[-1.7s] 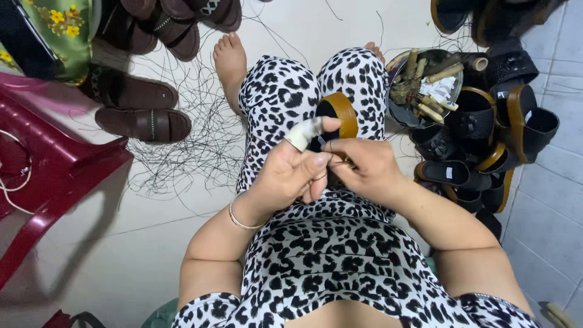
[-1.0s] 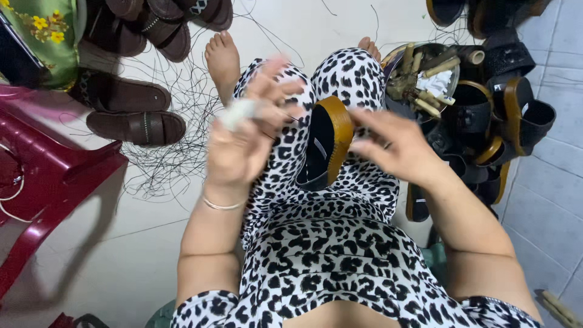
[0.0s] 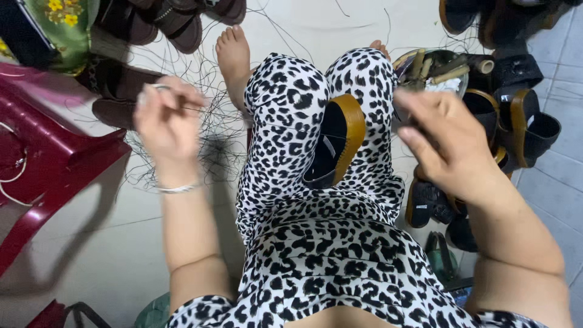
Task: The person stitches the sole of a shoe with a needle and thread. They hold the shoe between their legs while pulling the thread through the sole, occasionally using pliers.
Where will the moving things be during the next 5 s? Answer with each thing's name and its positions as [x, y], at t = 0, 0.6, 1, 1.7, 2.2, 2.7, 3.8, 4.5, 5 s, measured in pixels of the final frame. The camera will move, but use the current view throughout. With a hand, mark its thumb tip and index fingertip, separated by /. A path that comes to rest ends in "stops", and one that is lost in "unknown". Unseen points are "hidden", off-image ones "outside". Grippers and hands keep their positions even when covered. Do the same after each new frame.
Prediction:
stitching awl needle: [404, 123] [371, 137] [366, 136] [356, 133] [422, 139] hidden hidden [391, 149] hidden
black stitching thread: [202, 109] [338, 136] [338, 137] [339, 138] [388, 137] [377, 163] [313, 117] [288, 112] [303, 125]
left hand: [175, 93]/[189, 113] [352, 154]/[340, 93] [358, 152]/[334, 108] [338, 144]/[339, 143] [331, 128]/[335, 113] [318, 130]/[316, 114] [295, 107]/[324, 100] [234, 47]/[253, 56] [194, 103]/[200, 111]
right hand: [398, 135]/[395, 94] [394, 149]/[369, 127] [388, 136]/[377, 130] [367, 141]/[363, 121] [439, 151]/[420, 122] [394, 166]/[389, 180] [366, 161]/[359, 143] [400, 96]/[392, 124] [345, 149]/[353, 98]

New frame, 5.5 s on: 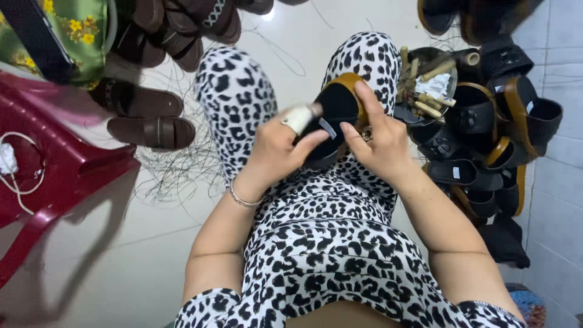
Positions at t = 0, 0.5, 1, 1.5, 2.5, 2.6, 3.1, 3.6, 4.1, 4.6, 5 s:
black sandal with tan sole: [335, 118] [321, 116] [328, 112] [335, 108] [333, 109] [335, 111] [325, 114] [322, 104] [328, 108] [331, 112] [327, 120]
stitching awl needle: hidden hidden [355, 132] [358, 123] [348, 137] [351, 135] [365, 121] [354, 123] [343, 124] [402, 127] hidden
black stitching thread: [297, 117] [308, 128] hidden hidden [337, 137] hidden hidden hidden [325, 123] [369, 127] [387, 140]
left hand: [323, 132]/[312, 113] [211, 135]/[205, 135] [334, 145]/[313, 85] [345, 139]/[324, 85] [333, 142]/[338, 130] [327, 130]/[331, 120] [303, 119]/[304, 107] [322, 137]/[312, 146] [319, 129]/[326, 121] [326, 132]/[325, 118] [309, 112]/[307, 121]
right hand: [345, 122]/[357, 84] [335, 134]/[347, 101] [368, 140]/[354, 123] [381, 133]/[357, 119] [361, 130]/[358, 123] [360, 129]/[354, 118] [375, 131]/[348, 111] [354, 122]/[331, 106] [350, 128]/[345, 107] [408, 145]/[397, 113] [379, 144]/[379, 163]

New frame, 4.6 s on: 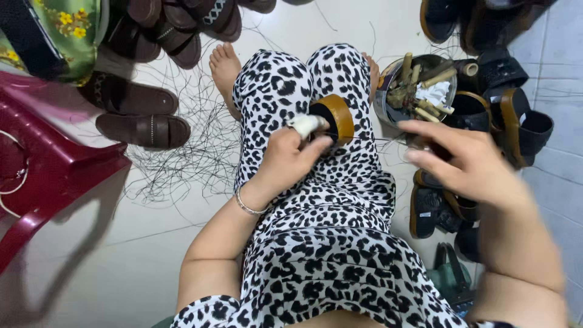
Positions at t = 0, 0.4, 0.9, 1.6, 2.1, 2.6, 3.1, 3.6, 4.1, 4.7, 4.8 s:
stitching awl needle: [405, 139] hidden hidden hidden hidden [361, 137] [358, 135] [355, 136] [352, 137] [409, 144] [394, 141]
black stitching thread: [372, 138] [389, 151] [328, 137] [226, 113] [254, 127] [269, 134] [285, 136] [307, 137] [341, 140] [376, 139] [368, 137]
left hand: [328, 141]/[327, 126] [312, 120]/[309, 129] [298, 138]/[311, 145] [178, 88]/[207, 75] [303, 111]/[303, 105] [189, 107]/[183, 120] [347, 156]/[332, 96] [351, 155]/[329, 109] [329, 162]/[335, 150] [327, 126]/[328, 107] [338, 133]/[336, 103]
right hand: [411, 158]/[400, 126] [381, 155]/[380, 174] [412, 118]/[406, 120] [363, 154]/[356, 150] [388, 112]/[373, 129] [381, 151]/[360, 127] [379, 147]/[358, 128] [370, 140]/[362, 129] [357, 140]/[350, 121] [415, 151]/[406, 113] [393, 149]/[382, 132]

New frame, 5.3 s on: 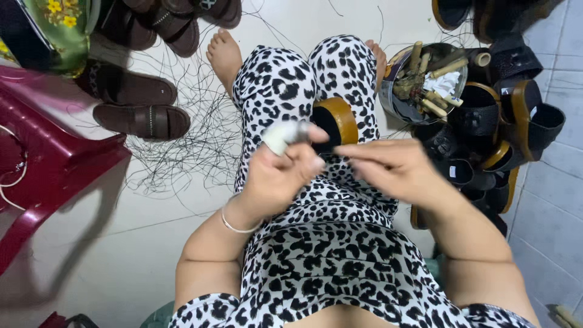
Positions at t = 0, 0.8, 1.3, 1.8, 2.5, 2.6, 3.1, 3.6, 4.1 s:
black sandal with tan sole: [334, 124] [334, 124] [334, 124] [334, 124] [346, 119] [348, 118] [342, 116] [339, 122] [342, 123]
stitching awl needle: hidden hidden [398, 142] [396, 124] [369, 132] [370, 129] [363, 129] [356, 130] [412, 129]
black stitching thread: [326, 153] [247, 140] [285, 111] [261, 127] hidden hidden hidden [333, 129] [374, 133]
left hand: [324, 161]/[327, 136] [207, 115]/[228, 103] [230, 87]/[255, 85] [169, 97]/[172, 109] [356, 151]/[335, 102] [358, 148]/[336, 101] [360, 146]/[333, 115] [331, 134]/[337, 125] [327, 121]/[330, 101]
right hand: [355, 163]/[339, 151] [364, 155]/[356, 139] [415, 85]/[403, 116] [395, 139]/[383, 101] [390, 144]/[367, 124] [397, 143]/[369, 122] [359, 132]/[364, 116] [362, 142]/[361, 116] [411, 151]/[394, 118]

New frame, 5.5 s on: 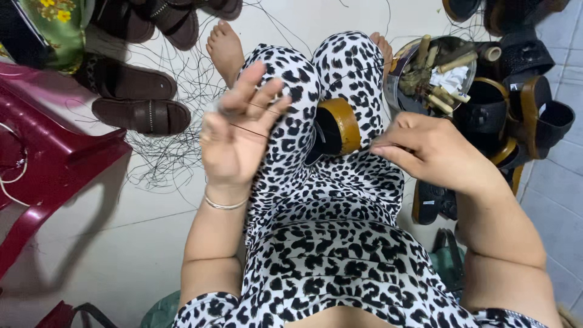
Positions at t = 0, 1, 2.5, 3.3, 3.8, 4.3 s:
black sandal with tan sole: [334, 129] [335, 130] [351, 132] [344, 128] stops
stitching awl needle: hidden hidden [372, 152] [362, 150] [362, 157] [358, 156]
black stitching thread: [251, 131] [283, 135] hidden [319, 148] [329, 149] [341, 151]
left hand: [213, 115]/[247, 98] [233, 116]/[240, 125] [361, 164]/[349, 115] [311, 153]/[304, 142] [346, 162]/[333, 160] [337, 163]/[340, 150]
right hand: [375, 151]/[372, 149] [331, 142]/[335, 88] [397, 166]/[375, 148] [378, 156]/[368, 143] [372, 159]/[364, 145] [371, 163]/[362, 145]

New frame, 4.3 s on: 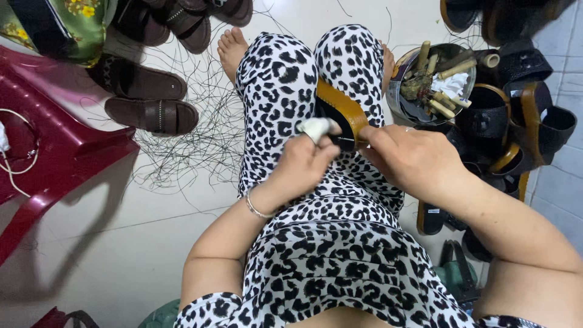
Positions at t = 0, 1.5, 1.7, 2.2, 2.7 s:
stitching awl needle: [357, 142] hidden [346, 162] [571, 85] hidden
black stitching thread: [341, 139] [375, 167] [329, 156] [384, 134] [362, 152]
left hand: [337, 151]/[340, 139] [298, 124]/[298, 112] [321, 158]/[321, 142] [295, 175]/[284, 186] [158, 93]/[189, 89]
right hand: [370, 149]/[361, 131] [385, 174]/[374, 188] [355, 167]/[341, 154] [547, 65]/[559, 50] [375, 155]/[364, 160]

